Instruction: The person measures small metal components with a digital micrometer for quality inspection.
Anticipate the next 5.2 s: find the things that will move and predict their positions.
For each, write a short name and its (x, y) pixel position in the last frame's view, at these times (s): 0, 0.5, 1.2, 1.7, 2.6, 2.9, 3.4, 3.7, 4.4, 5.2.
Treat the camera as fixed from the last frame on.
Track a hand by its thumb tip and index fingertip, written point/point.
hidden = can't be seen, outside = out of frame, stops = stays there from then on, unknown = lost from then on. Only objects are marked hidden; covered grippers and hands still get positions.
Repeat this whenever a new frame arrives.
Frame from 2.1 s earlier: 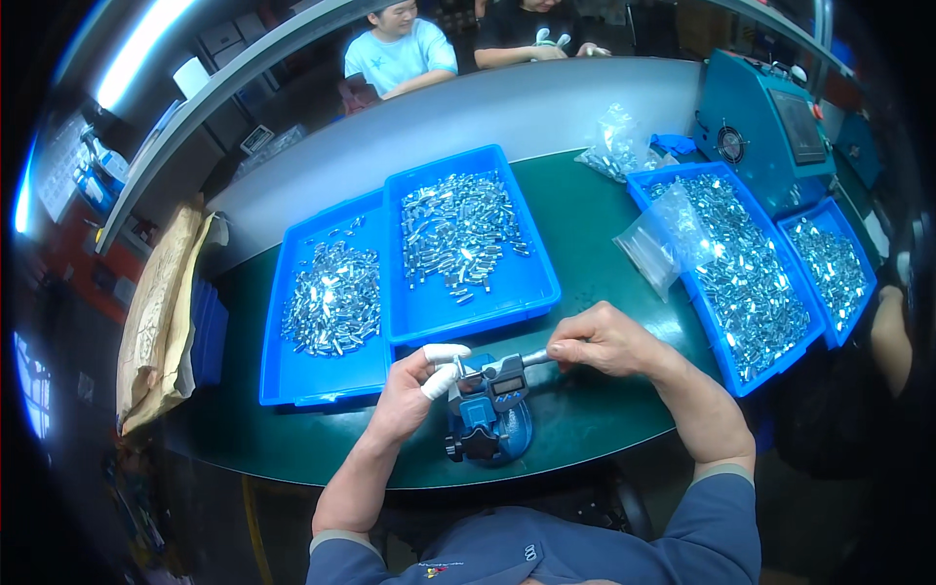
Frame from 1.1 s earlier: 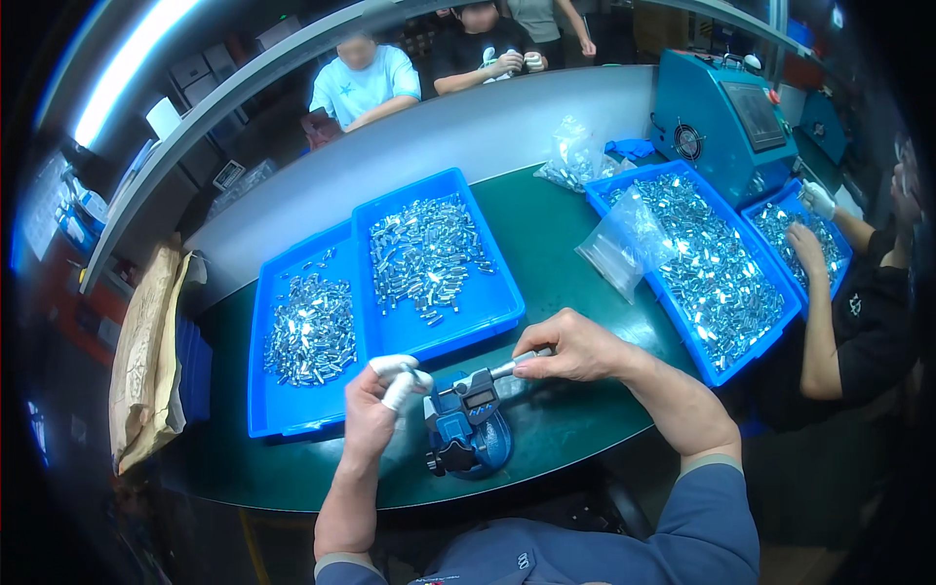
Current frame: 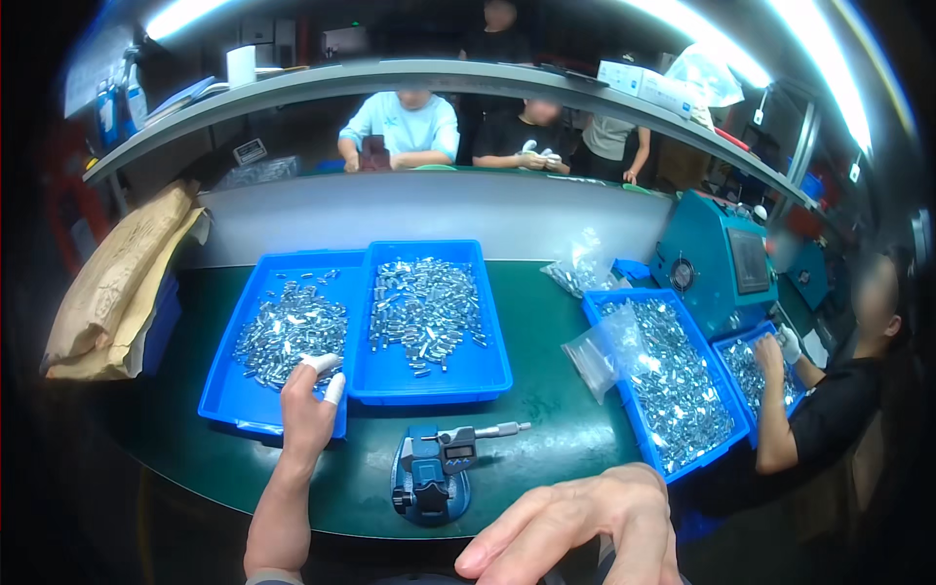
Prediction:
small silver metal pin: hidden hidden hidden hidden hidden hidden (401, 366) (416, 411) (421, 425) (421, 425)
left hand: (337, 377)/(333, 359) (340, 378)/(337, 361) (346, 381)/(343, 365) (354, 386)/(353, 370) (421, 374)/(423, 362) (419, 369)/(419, 360) (393, 373)/(397, 358) (407, 402)/(417, 387) (415, 422)/(430, 408) (417, 423)/(430, 412)
right hand: outside (709, 584)/outside (712, 579)/outside (583, 568)/(568, 547) (539, 346)/(527, 354) (529, 365)/(520, 376) (523, 374)/(514, 386) (524, 383)/(516, 393) (533, 382)/(520, 391) (510, 433)/(513, 426)

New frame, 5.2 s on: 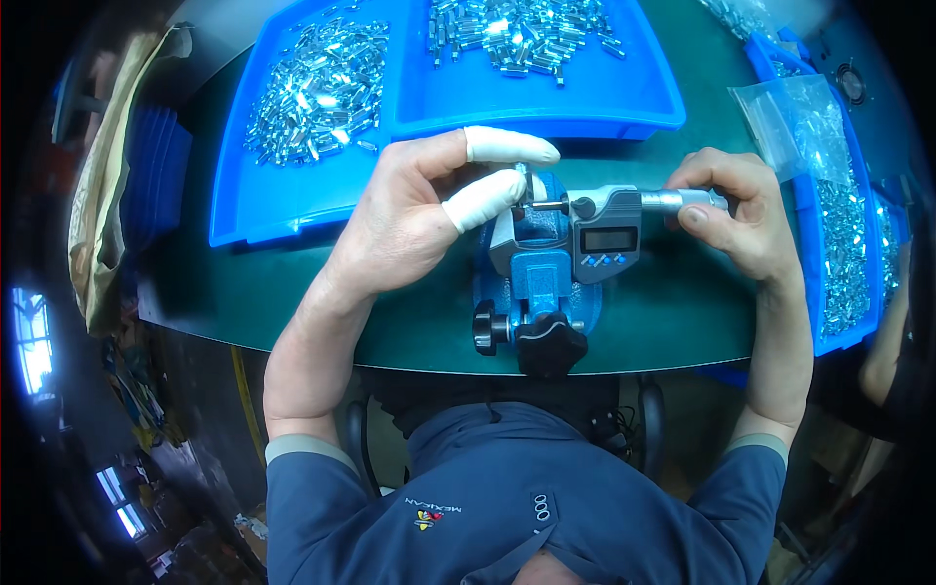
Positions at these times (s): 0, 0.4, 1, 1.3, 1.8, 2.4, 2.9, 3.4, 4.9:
small silver metal pin: (525, 184) (525, 184) (527, 185) (522, 178) (482, 146) hidden hidden hidden hidden
small silver metal pin: hidden hidden hidden hidden hidden hidden (452, 124) (482, 150) (522, 179)
left hand: (517, 182)/(542, 159) (516, 178)/(545, 154) (518, 182)/(544, 156) (518, 175)/(540, 143) (470, 135)/(481, 102) (498, 82)/(499, 68) (448, 135)/(453, 109) (477, 153)/(483, 121) (516, 185)/(536, 148)
right hand: (684, 218)/(677, 200) (683, 213)/(671, 199) (683, 206)/(673, 202) (678, 200)/(669, 197) (669, 222)/(663, 197) (657, 211)/(651, 191) (658, 215)/(649, 195) (670, 209)/(664, 191) (672, 201)/(665, 202)

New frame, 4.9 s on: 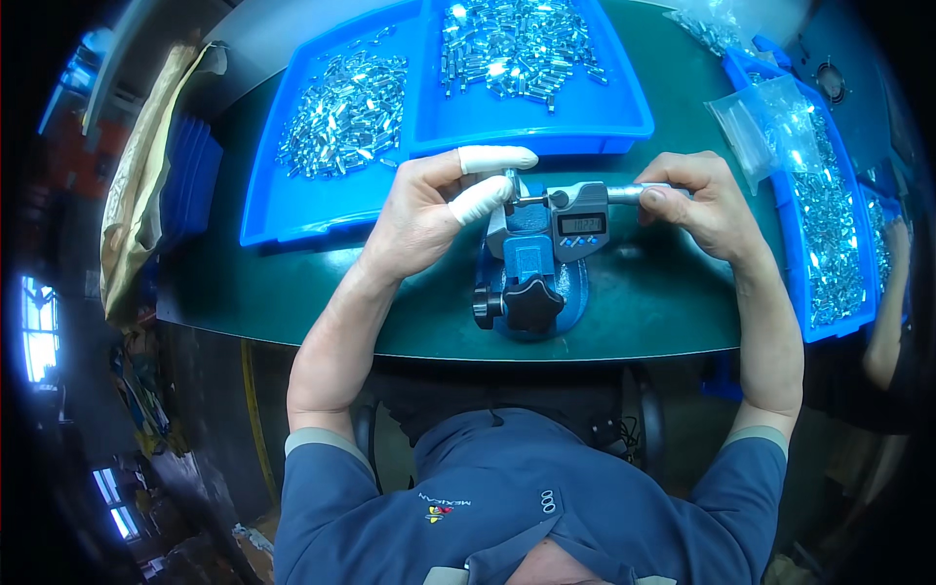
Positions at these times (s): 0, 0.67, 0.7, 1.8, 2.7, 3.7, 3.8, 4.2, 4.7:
small silver metal pin: (515, 184) (550, 185) (547, 187) hidden hidden hidden hidden hidden hidden
small silver metal pin: hidden hidden hidden hidden (501, 186) (501, 187) (501, 187) (497, 188) (483, 168)
left hand: (509, 188)/(526, 159) (532, 181)/(546, 157) (535, 183)/(548, 156) (533, 123)/(546, 102) (491, 167)/(502, 165) (493, 169)/(506, 169) (493, 168)/(506, 168) (491, 170)/(505, 166) (470, 157)/(479, 141)
right hand: (642, 196)/(641, 201) (660, 189)/(662, 198) (661, 191)/(662, 199) (627, 207)/(623, 196) (633, 210)/(631, 197) stops

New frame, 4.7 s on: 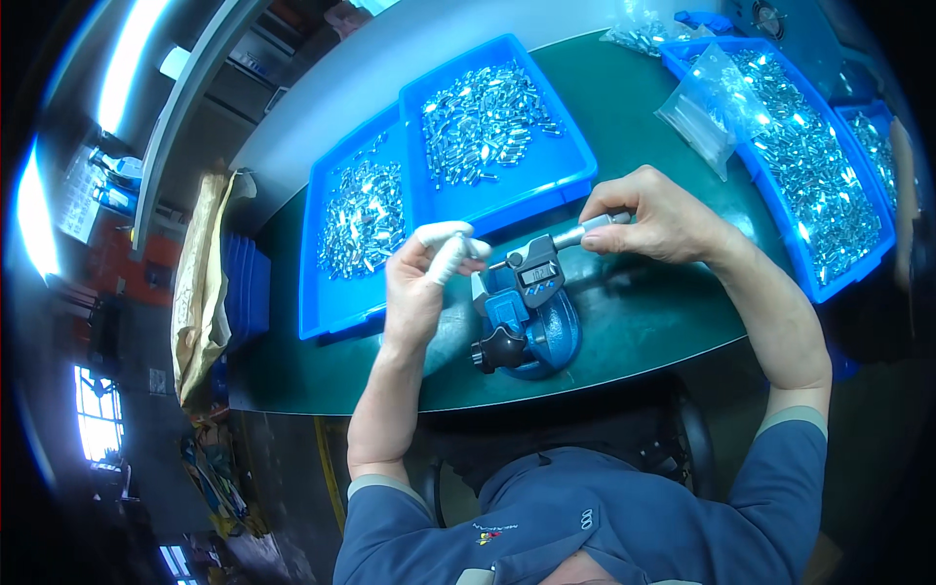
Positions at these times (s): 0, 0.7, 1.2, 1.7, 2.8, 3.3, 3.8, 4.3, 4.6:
left hand: (456, 241)/(461, 226) (484, 185)/(485, 168) (464, 257)/(468, 237) (472, 262)/(476, 242) (473, 261)/(484, 238) (472, 259)/(481, 236) (473, 259)/(481, 236) (477, 257)/(483, 229) (478, 257)/(485, 229)

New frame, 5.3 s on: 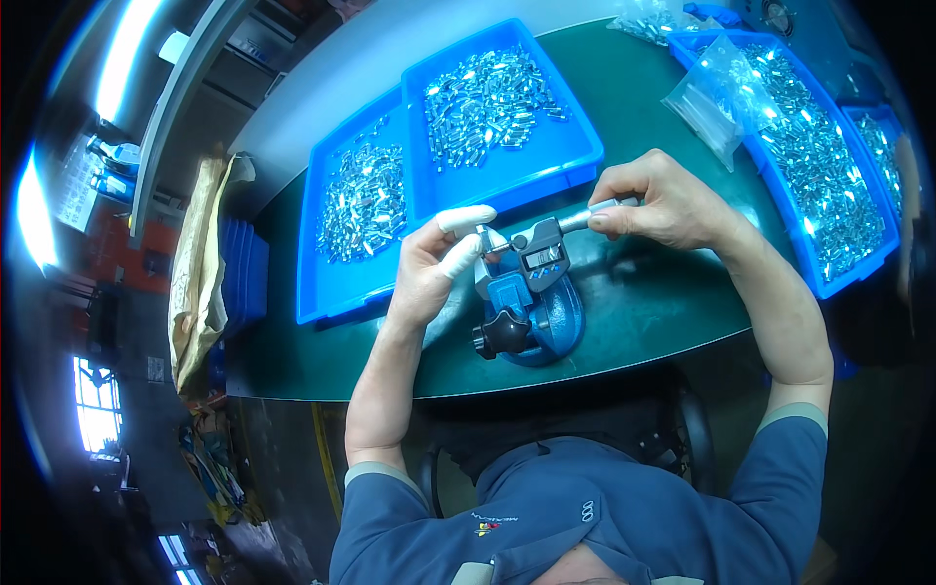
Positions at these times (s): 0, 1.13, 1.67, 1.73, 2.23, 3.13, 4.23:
small silver metal pin: hidden hidden (472, 213) (476, 233) (484, 243) (484, 242) hidden

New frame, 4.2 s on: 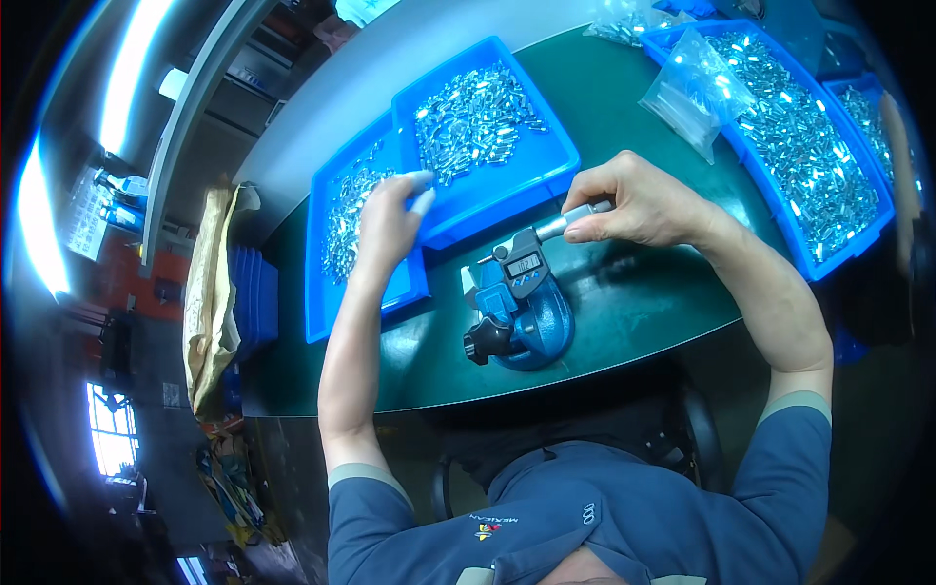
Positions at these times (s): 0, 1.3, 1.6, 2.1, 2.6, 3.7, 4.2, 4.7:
small silver metal pin: hidden hidden hidden hidden hidden hidden (457, 234) (470, 253)
left hand: (427, 192)/(424, 171) (461, 254)/(461, 233) (465, 255)/(466, 236) (465, 258)/(467, 236) (466, 257)/(468, 234) (448, 180)/(443, 171) (452, 242)/(451, 214) (464, 261)/(462, 233)

